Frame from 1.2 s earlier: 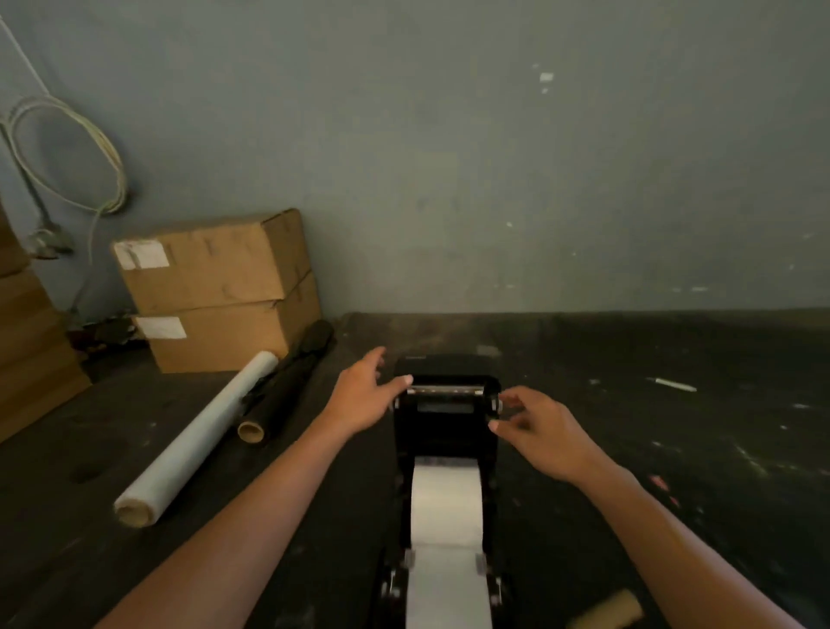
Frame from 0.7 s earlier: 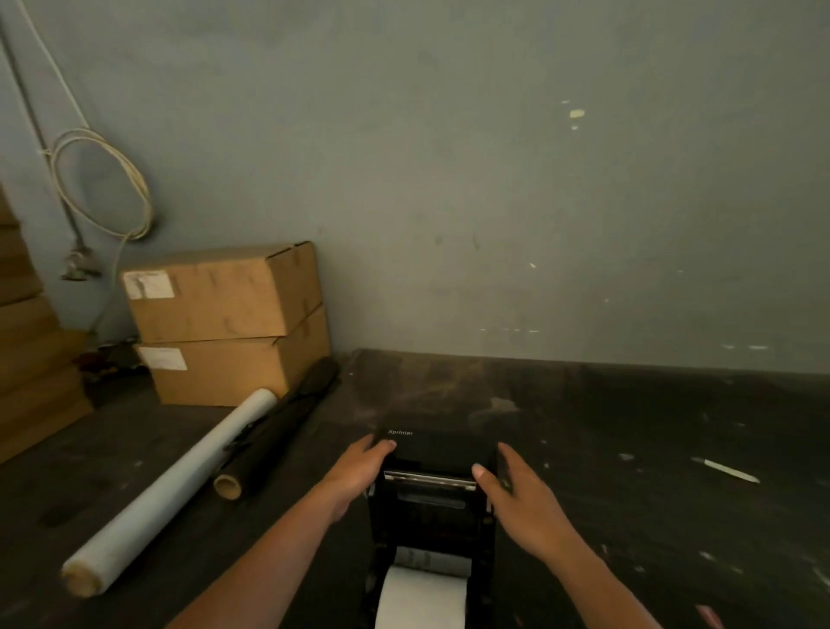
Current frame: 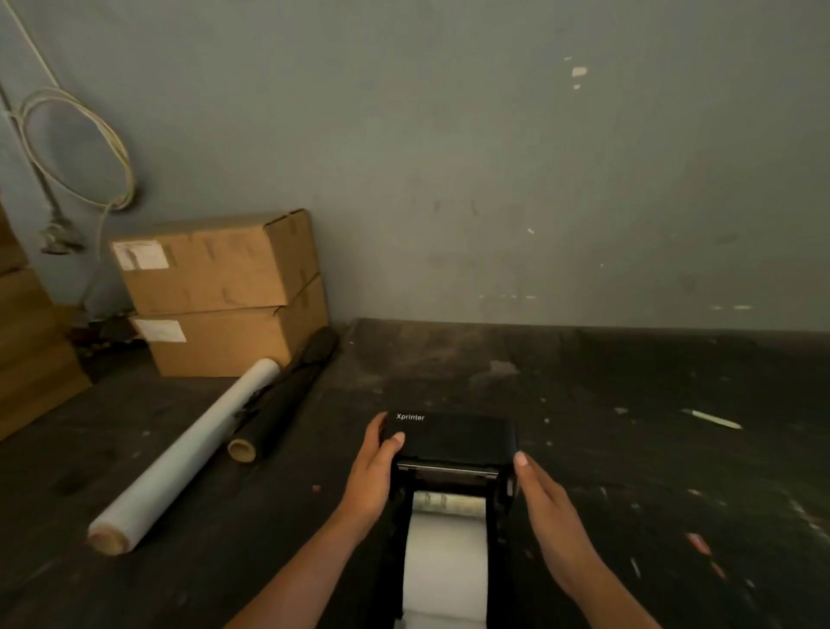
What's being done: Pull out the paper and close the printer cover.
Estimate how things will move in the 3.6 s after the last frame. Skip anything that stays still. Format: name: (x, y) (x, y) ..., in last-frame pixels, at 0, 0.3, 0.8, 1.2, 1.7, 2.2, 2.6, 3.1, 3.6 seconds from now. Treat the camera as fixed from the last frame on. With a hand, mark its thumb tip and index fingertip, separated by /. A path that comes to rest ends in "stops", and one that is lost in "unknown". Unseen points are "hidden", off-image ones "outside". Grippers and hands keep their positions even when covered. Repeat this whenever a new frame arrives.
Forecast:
black label printer cover: (450, 450) (440, 522) (430, 585) (433, 591) stops
left hand: (402, 432)/(393, 408) (392, 538)/(373, 480) outside/(357, 569) (381, 599)/(365, 540) (393, 606)/(372, 550) stops
right hand: (514, 453)/(511, 445) (503, 517)/(516, 505) outside/(528, 601) outside/(534, 601) outside/(528, 609) stops

